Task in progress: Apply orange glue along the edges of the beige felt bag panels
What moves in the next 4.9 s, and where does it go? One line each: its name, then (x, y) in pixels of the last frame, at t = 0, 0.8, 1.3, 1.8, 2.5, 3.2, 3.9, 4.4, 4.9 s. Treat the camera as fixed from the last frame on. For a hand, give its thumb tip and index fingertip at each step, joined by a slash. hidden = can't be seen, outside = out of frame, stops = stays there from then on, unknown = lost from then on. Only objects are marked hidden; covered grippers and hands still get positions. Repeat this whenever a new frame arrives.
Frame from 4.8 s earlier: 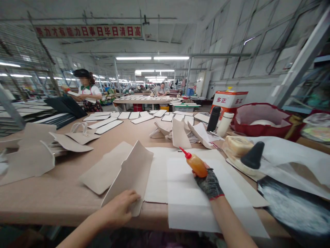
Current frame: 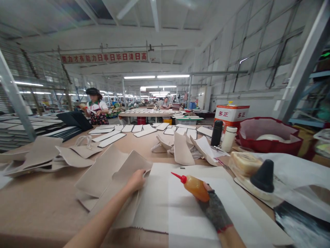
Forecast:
orange glue bottle with red nozzle: (196, 187) (164, 173) (164, 171) (163, 169) (163, 177) (163, 193) (166, 205) (190, 186) (187, 188)
beige felt bag panel: (125, 186) (125, 197) stops
left hand: (140, 179)/(144, 174) (145, 179)/(148, 181) (144, 180)/(148, 181) (144, 179)/(148, 180) (144, 180)/(148, 181) (145, 179)/(148, 181) (145, 178)/(147, 181) (145, 183)/(146, 185) (146, 180)/(148, 182)
right hand: (202, 184)/(202, 183) (168, 166)/(170, 166) (168, 164)/(170, 164) (166, 163)/(168, 163) (167, 169)/(169, 169) (167, 181)/(168, 184) (170, 191)/(170, 197) (195, 188)/(187, 187) (191, 186)/(185, 186)

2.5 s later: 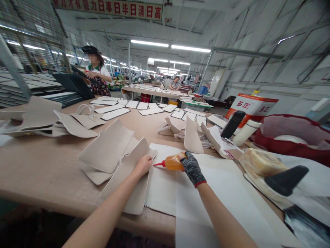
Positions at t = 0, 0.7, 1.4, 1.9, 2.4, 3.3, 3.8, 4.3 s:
orange glue bottle with red nozzle: (174, 163) (175, 180) (178, 193) (206, 178) (201, 178) (199, 178) stops
beige felt bag panel: (130, 175) (132, 173) (132, 173) (130, 173) (130, 174) (141, 174) (139, 171) (142, 172)
left hand: (151, 161)/(155, 162) (152, 161)/(155, 163) (153, 160)/(154, 162) (152, 165)/(153, 167) (154, 162)/(155, 164) (152, 169)/(150, 161) stops
right hand: (180, 155)/(180, 155) (181, 170)/(181, 171) (185, 181)/(183, 185) (213, 181)/(201, 177) (207, 177)/(199, 176) (204, 173)/(198, 174) stops

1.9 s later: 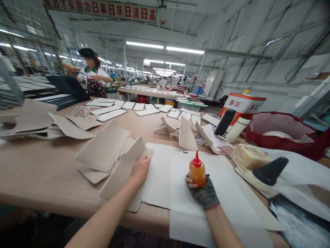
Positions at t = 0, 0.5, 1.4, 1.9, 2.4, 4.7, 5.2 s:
orange glue bottle with red nozzle: (197, 172) (193, 173) (192, 173) (191, 173) (190, 174) hidden hidden
beige felt bag panel: (127, 173) (127, 173) (138, 173) (136, 170) (139, 171) (145, 130) (145, 130)
beige felt bag panel: (71, 128) (71, 128) (71, 128) (71, 128) (71, 128) (72, 123) (58, 87)
left hand: (148, 163)/(149, 165) (149, 160)/(151, 162) (148, 167)/(146, 160) (148, 164)/(148, 161) (148, 165)/(149, 163) (85, 127)/(86, 125) (23, 88)/(26, 91)
right hand: (204, 174)/(194, 172) (198, 172)/(192, 171) (197, 168)/(191, 169) stops

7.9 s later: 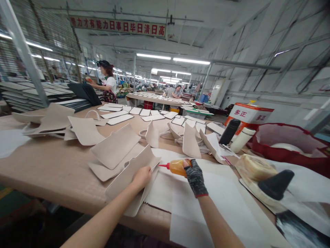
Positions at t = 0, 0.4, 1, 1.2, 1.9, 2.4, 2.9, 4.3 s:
orange glue bottle with red nozzle: (178, 167) (178, 165) (179, 165) (179, 165) (178, 175) (176, 185) (173, 195) (191, 181)
left hand: (151, 171)/(151, 175) (152, 171)/(152, 175) (153, 172)/(152, 175) (153, 172)/(152, 175) (153, 172)/(152, 175) (153, 172)/(152, 175) (153, 172)/(152, 175) (155, 171)/(160, 169)
right hand: (185, 161)/(185, 161) (184, 159)/(185, 159) (184, 159)/(185, 159) (184, 159)/(184, 159) (184, 166)/(184, 168) (183, 174)/(182, 177) (180, 183)/(179, 185) (196, 180)/(190, 179)

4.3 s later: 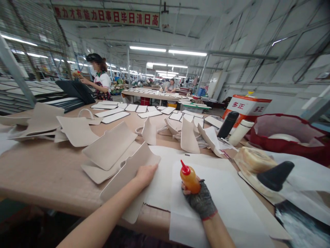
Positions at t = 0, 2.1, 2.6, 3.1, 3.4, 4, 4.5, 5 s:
orange glue bottle with red nozzle: (190, 179) hidden hidden hidden (189, 180) (187, 181) (185, 172) (176, 165)
beige felt bag panel: (131, 179) (182, 129) stops
beige felt bag panel: (77, 131) (77, 131) (73, 129) (121, 157) (128, 174) (126, 174) (128, 176) (128, 177)
left hand: (152, 171)/(158, 167) (109, 123)/(106, 118) (68, 128)/(70, 129) (97, 165)/(102, 162) (124, 183)/(131, 176) (139, 180)/(140, 182) (142, 175)/(144, 174) (144, 172)/(146, 173)

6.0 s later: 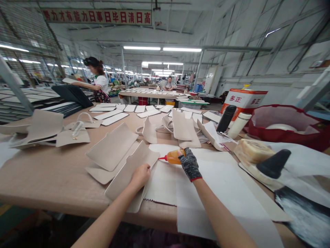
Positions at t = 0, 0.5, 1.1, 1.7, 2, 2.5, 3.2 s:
orange glue bottle with red nozzle: (175, 157) (176, 157) (175, 166) (174, 175) (172, 182) (172, 192) (195, 172)
right hand: (180, 151)/(181, 149) (181, 152)/(182, 151) (180, 157)/(181, 158) (180, 166)/(179, 167) (179, 172)/(178, 172) (177, 180)/(176, 180) (200, 172)/(193, 171)

